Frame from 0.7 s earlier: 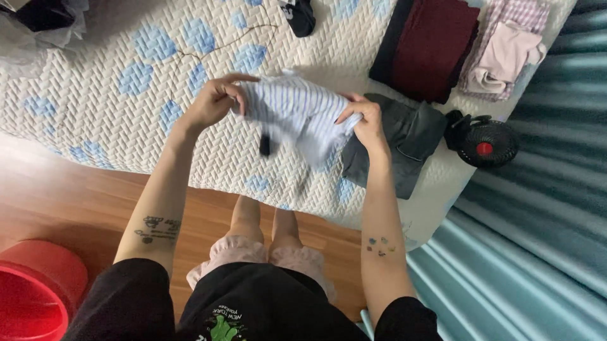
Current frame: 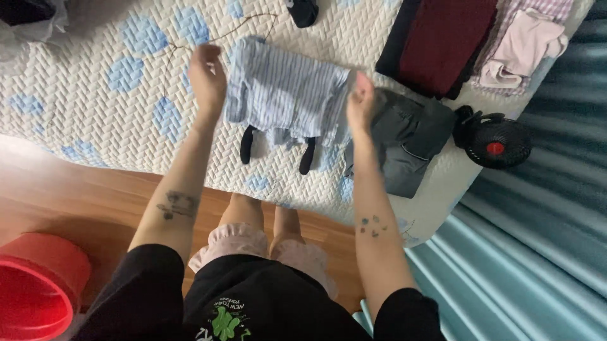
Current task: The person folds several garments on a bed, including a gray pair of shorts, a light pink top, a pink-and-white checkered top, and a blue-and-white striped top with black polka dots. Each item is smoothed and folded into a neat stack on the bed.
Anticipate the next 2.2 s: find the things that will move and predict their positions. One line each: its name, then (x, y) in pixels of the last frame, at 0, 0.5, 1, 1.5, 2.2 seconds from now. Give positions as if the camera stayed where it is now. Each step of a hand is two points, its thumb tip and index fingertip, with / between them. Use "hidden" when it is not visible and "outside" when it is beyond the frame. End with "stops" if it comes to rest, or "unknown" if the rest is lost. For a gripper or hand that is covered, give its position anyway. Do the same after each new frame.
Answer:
blue-and-white striped top: (287, 95) (283, 97) (254, 96) (255, 101) (306, 116)
left hand: (215, 59)/(219, 48) (304, 116)/(301, 92) (242, 82)/(228, 72) (243, 96)/(232, 96) (312, 123)/(308, 109)
right hand: (353, 91)/(361, 71) (304, 118)/(325, 107) (225, 119)/(234, 103) (254, 85)/(262, 63) (305, 119)/(314, 117)

